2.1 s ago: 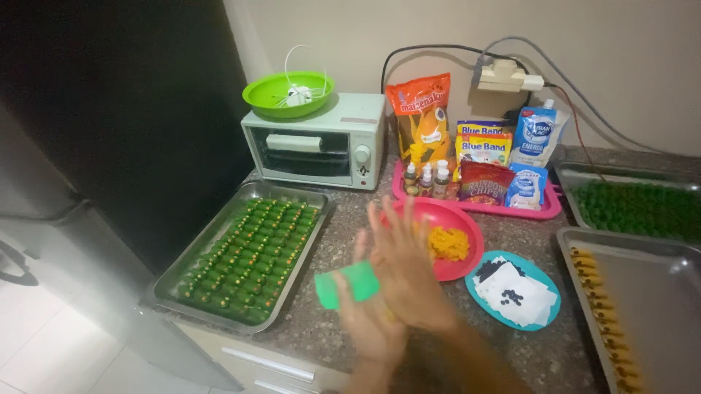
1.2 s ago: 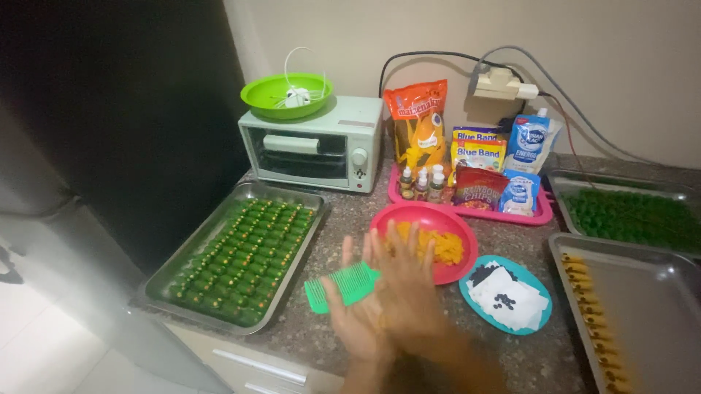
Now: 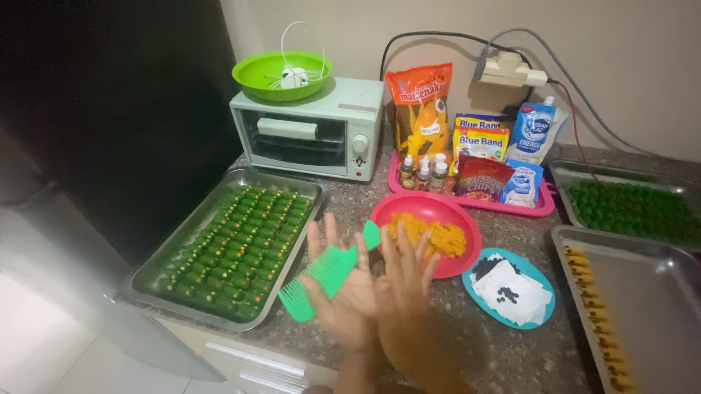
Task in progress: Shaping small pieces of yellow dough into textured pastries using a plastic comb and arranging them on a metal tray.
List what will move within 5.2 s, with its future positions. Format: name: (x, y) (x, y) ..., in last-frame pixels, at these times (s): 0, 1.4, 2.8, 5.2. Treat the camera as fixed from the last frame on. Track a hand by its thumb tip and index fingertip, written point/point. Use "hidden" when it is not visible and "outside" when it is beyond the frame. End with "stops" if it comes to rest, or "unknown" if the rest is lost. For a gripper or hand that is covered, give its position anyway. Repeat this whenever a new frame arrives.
green plastic comb: (331, 270) (374, 286) (440, 319) (422, 297)
small yellow dough piece: hidden (412, 319) hidden (422, 290)
left hand: (305, 278)/(315, 225) (338, 284)/(364, 241) (411, 313)/(437, 279) (398, 272)/(441, 252)
right hand: (394, 270)/(386, 225) (419, 248)/(416, 217) (434, 279)/(419, 244) (447, 294)/(440, 279)

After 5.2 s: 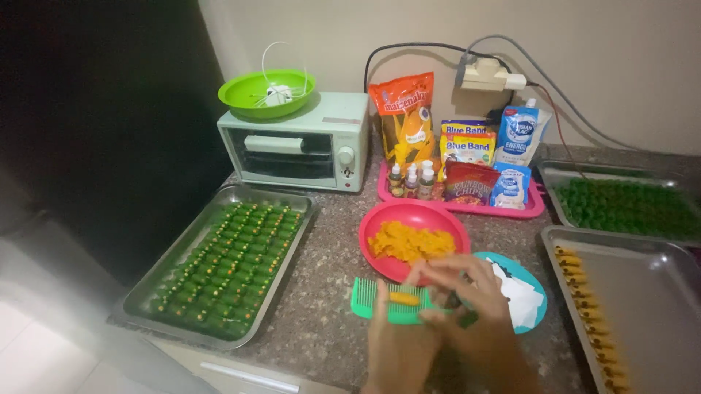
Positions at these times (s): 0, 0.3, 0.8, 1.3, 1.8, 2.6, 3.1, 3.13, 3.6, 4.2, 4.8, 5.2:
green plastic comb: (407, 305) (411, 302) (417, 307) (417, 312) (424, 328) (428, 327) (413, 325) (412, 324) (424, 327) stops
small yellow dough piece: (404, 298) (411, 294) (417, 300) (417, 304) (405, 314) (410, 315) (407, 314) (406, 314) hidden hidden (413, 318) (412, 318)
left hand: (383, 281)/(425, 259) (386, 276)/(430, 256) (394, 280)/(439, 264) (397, 284)/(434, 266) (389, 296)/(425, 285) (396, 297)/(431, 288) (393, 300)/(428, 287) (393, 300)/(429, 287) (394, 304)/(433, 299) (393, 302)/(423, 299) (395, 297)/(428, 288) (395, 298)/(428, 288)
right hand: (424, 302)/(417, 286) (423, 310)/(425, 288) (423, 314)/(428, 295) (421, 315)/(423, 302) (504, 290)/(494, 284) (511, 302)/(512, 302) (428, 321)/(431, 317) (421, 321)/(424, 316) (403, 322)/(409, 321) (407, 313)/(409, 309) (513, 296)/(506, 295) (500, 294)/(500, 295)

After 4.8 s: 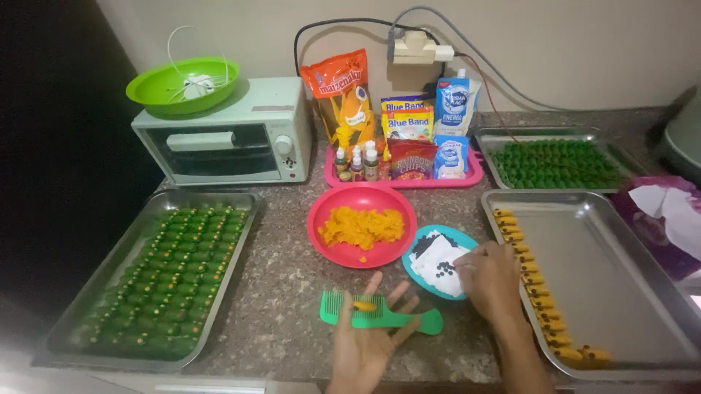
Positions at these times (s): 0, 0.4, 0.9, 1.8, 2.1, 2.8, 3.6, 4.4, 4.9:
green plastic comb: (379, 314) (378, 315) (366, 315) (374, 313) (375, 316) (365, 315) (378, 313) (375, 311) (365, 307)
small yellow dough piece: (365, 306) (365, 307) (361, 303) (361, 309) (361, 309) (382, 305) (586, 338) stops
left hand: (344, 290)/(378, 274) (344, 291)/(379, 274) (348, 292)/(381, 282) (344, 294)/(382, 285) (342, 296)/(377, 280) (344, 293)/(378, 275) (344, 288)/(384, 274) (344, 286)/(380, 271) (331, 282)/(367, 270)
right hand: (461, 267)/(455, 267) (446, 268)/(447, 269) (358, 301)/(363, 301) (356, 312)/(353, 296) (355, 312)/(355, 298) (389, 309)/(388, 301) (598, 342)/(592, 334) (600, 302)/(588, 294) (423, 237)/(417, 232)

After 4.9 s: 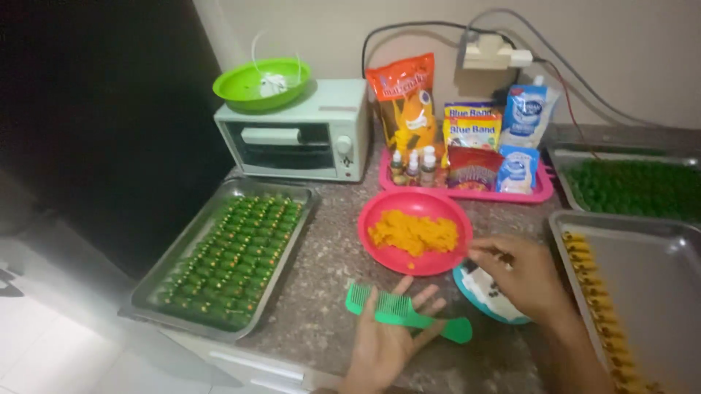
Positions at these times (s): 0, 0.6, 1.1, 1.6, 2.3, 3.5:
green plastic comb: (405, 314) (399, 319) (399, 319) (398, 319) (399, 318) (387, 318)
small yellow dough piece: hidden hidden hidden hidden (416, 229) (381, 352)
right hand: (474, 252)/(467, 246) (413, 227)/(408, 221) (419, 222)/(420, 227) (410, 216)/(409, 213) (414, 227)/(410, 221) (358, 280)/(341, 262)

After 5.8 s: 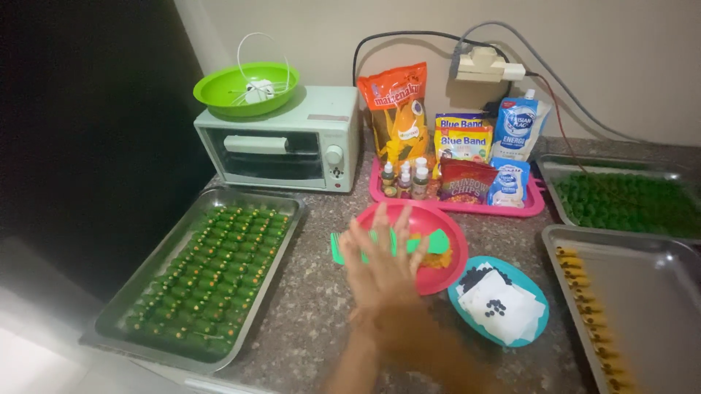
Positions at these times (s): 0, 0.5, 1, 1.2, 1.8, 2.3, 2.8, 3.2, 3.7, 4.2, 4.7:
green plastic comb: (389, 244) (416, 262) (395, 295) (406, 298) (402, 314) (371, 317) (390, 365) (383, 339) (411, 312) (419, 336) (427, 337)
small yellow dough piece: hidden hidden hidden hidden (429, 374) (431, 388) outside (428, 388) (435, 371) outside outside
left hand: (354, 254)/(399, 208) (372, 241)/(396, 214) (359, 277)/(403, 240) (360, 283)/(404, 255) (364, 304)/(408, 260) (343, 316)/(357, 260) (382, 393)/(378, 281) (352, 342)/(374, 278) (359, 302)/(399, 267) (379, 329)/(415, 280) (386, 325)/(427, 281)
right hand: (348, 267)/(351, 223) (388, 268)/(394, 217) (394, 283)/(404, 223) (386, 305)/(398, 240) (448, 269)/(439, 232) (434, 313)/(436, 271) (451, 300)/(456, 256) (434, 292)/(449, 251) (438, 386)/(432, 358) (470, 320)/(459, 298) (487, 318)/(462, 297)

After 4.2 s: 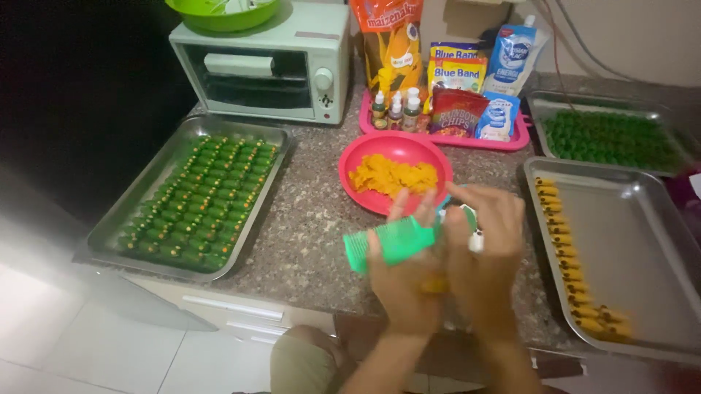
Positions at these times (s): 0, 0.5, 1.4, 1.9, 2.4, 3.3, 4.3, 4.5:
green plastic comb: (403, 238) (411, 239) (438, 245) (429, 249) (408, 235) (428, 255) (422, 249) (423, 250)
small yellow dough piece: (434, 285) (442, 283) (421, 251) (407, 238) (392, 226) hidden (409, 235) (410, 237)
left hand: (367, 231)/(402, 190) (373, 228)/(414, 190) (392, 224)/(438, 200) (383, 227)/(440, 201) (364, 218)/(401, 197) (389, 239)/(436, 216) (386, 225)/(429, 204) (386, 225)/(431, 210)
right hand: (453, 213)/(444, 197) (468, 215)/(446, 201) (422, 247)/(425, 208) (408, 180)/(393, 163) (408, 216)/(402, 194) (403, 199)/(385, 193) (399, 240)/(400, 226) (403, 237)/(400, 231)

